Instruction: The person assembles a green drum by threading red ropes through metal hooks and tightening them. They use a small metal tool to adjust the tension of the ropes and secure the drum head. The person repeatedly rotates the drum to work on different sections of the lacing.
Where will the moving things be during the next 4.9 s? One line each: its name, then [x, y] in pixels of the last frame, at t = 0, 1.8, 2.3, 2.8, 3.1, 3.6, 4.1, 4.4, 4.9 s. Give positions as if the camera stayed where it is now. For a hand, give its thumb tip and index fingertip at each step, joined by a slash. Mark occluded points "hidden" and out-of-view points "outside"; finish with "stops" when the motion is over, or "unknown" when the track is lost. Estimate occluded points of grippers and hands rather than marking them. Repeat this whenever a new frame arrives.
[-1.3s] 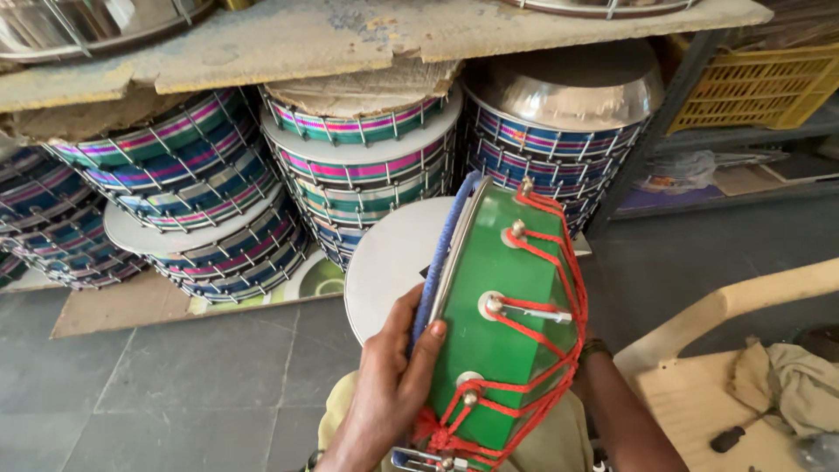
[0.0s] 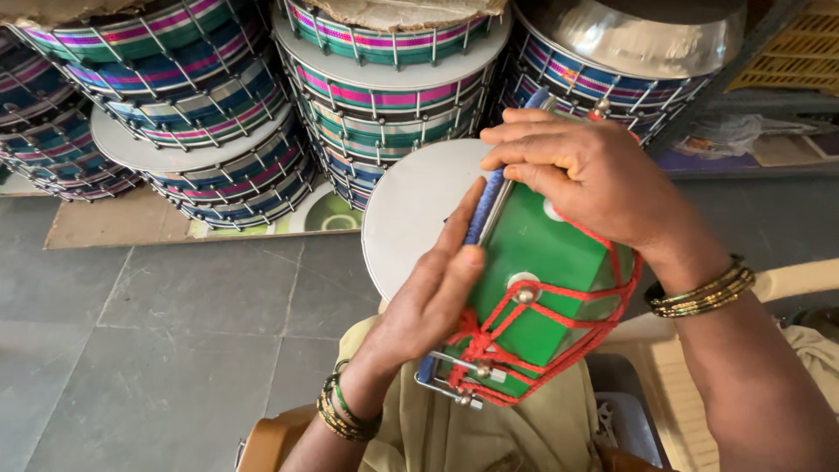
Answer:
green drum with red rope lacing: [537, 282] [571, 209] [576, 223] [578, 249] [572, 257] [557, 263] [559, 261] stops
metal hook bolt: hidden hidden hidden [608, 194] [586, 181] [592, 189] [573, 180] stops
small metal nut: hidden hidden hidden [632, 212] [634, 205] [637, 193] [603, 182] stops
left hand: [474, 250]/[476, 185] [543, 172]/[530, 105] [537, 170]/[539, 105] [565, 185]/[577, 123] [572, 194]/[585, 148] [568, 193]/[568, 180] [562, 183]/[563, 167] [564, 183]/[563, 151] [556, 179]/[553, 161]
right hand: [509, 174]/[491, 158] outside/[753, 468] [797, 390]/[804, 392] [632, 222]/[641, 199] [605, 199]/[620, 176] [607, 197]/[621, 169] [603, 194]/[613, 175] [609, 185]/[610, 164] [632, 184]/[625, 167]

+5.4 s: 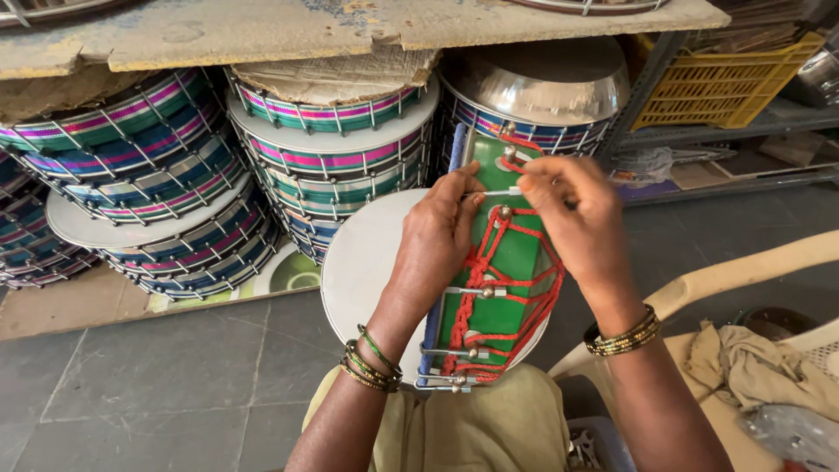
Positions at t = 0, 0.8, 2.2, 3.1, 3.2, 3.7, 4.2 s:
right hand: [524, 187]/[524, 176] [515, 192]/[512, 181] stops

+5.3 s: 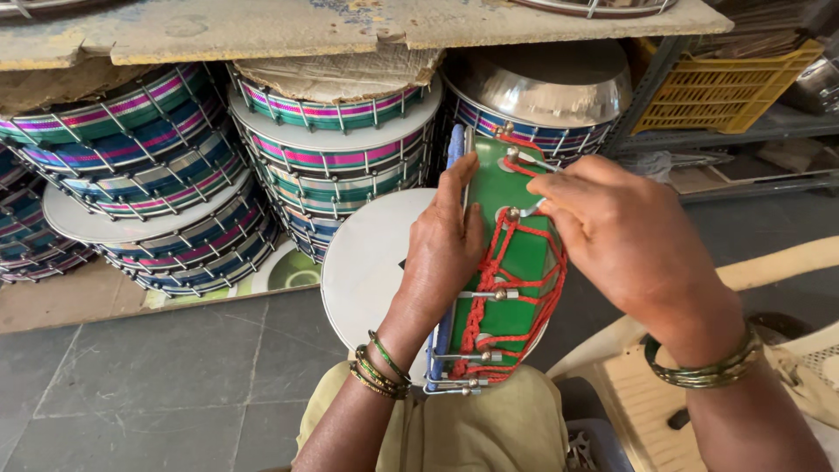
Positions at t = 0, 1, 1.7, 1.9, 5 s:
green drum with red rope lacing: [498, 260] [502, 258] [506, 261] [504, 262] [463, 213]
metal hook bolt: [534, 207] [538, 201] [515, 175] [512, 187] hidden
small metal nut: hidden [556, 184] [552, 150] [534, 166] hidden
left hand: [474, 207]/[466, 155] [473, 210]/[473, 158] [495, 213]/[477, 166] [504, 207]/[496, 186] [482, 176]/[475, 167]
right hand: [548, 209]/[534, 184] [556, 187]/[546, 175] [541, 155]/[538, 144] [527, 172]/[523, 162] unknown

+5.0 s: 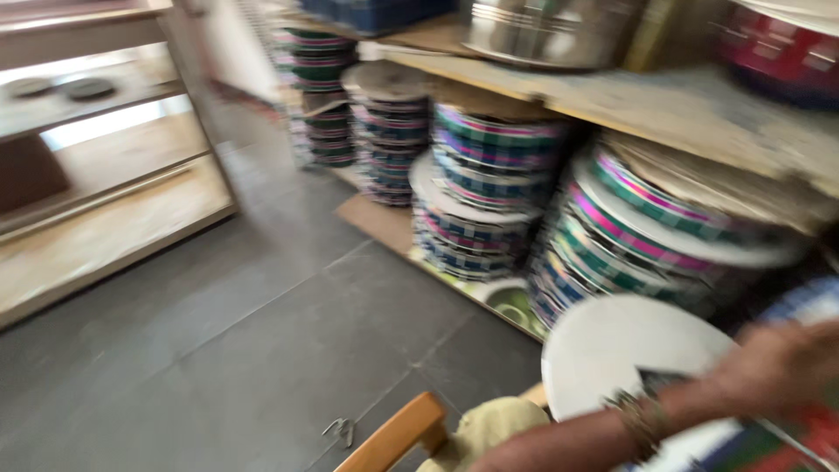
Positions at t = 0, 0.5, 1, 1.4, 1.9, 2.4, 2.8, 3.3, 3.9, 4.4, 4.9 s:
green drum with red rope lacing: [800, 380] [824, 470] [828, 469] [823, 466] [835, 465] outside outside outside outside outside outside
metal hook bolt: hidden [821, 376] outside outside outside outside outside outside outside outside outside
left hand: outside [780, 353]/[788, 351] [811, 367]/[816, 361] [816, 371]/[818, 364] [834, 379]/outside [821, 402]/[811, 336] [834, 398]/outside [817, 370]/[811, 361] outside/[828, 353] [817, 384]/[831, 337] [811, 377]/[828, 331]

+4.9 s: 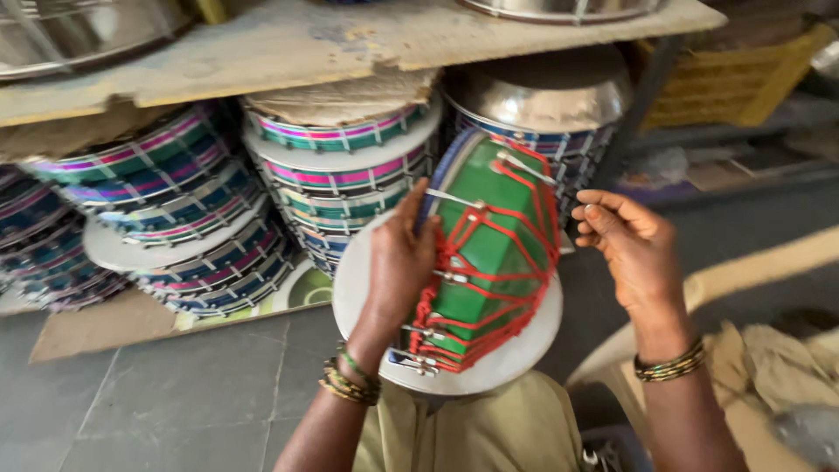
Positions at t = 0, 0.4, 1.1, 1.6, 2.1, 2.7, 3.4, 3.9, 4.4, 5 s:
green drum with red rope lacing: [485, 249] [475, 256] [490, 244] [479, 259] [463, 251] [449, 233] [476, 236] hidden hidden [484, 236]
metal hook bolt: [452, 198] [434, 204] [449, 199] [461, 210] [443, 199] [423, 183] [443, 181] hidden hidden [458, 167]
small metal nut: hidden hidden hidden hidden hidden hidden hidden outside [670, 382] [578, 235]
left hand: [434, 221]/[421, 181] [419, 228]/[407, 191] [434, 222]/[422, 182] [442, 224]/[441, 183] [425, 210]/[427, 174] [405, 198]/[406, 162] [426, 198]/[418, 165] unknown
right hand: [597, 214]/[588, 201] [725, 359]/[725, 359] [699, 452]/[711, 453] [582, 227]/[578, 210] [462, 176]/[454, 160] [437, 157]/[434, 148] [564, 116]/[557, 116] [821, 433]/[807, 435] outside [583, 246]/[581, 229]

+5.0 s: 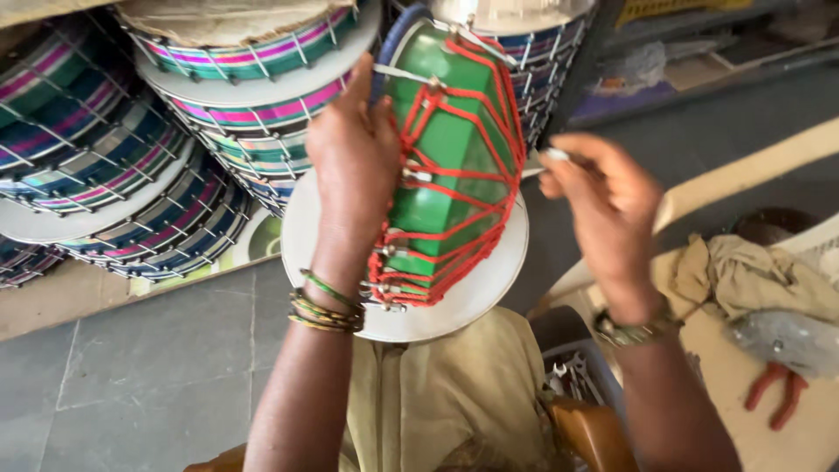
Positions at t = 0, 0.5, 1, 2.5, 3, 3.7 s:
green drum with red rope lacing: [443, 164] [418, 174] [411, 173] stops
metal hook bolt: [402, 75] [383, 88] [373, 94] [366, 89] stops
small metal nut: [556, 155] [435, 95] [426, 97] [412, 90] [409, 93] [405, 96]
left hand: [379, 102]/[362, 54] [365, 118]/[343, 72] [377, 119]/[335, 84] [388, 116]/[323, 79] [387, 123]/[321, 84] [385, 124]/[320, 85]
right hand: [562, 168]/[560, 147] [442, 101]/[437, 81] [432, 101]/[428, 89] [414, 94]/[420, 82] [408, 94]/[414, 85] [409, 98]/[413, 87]

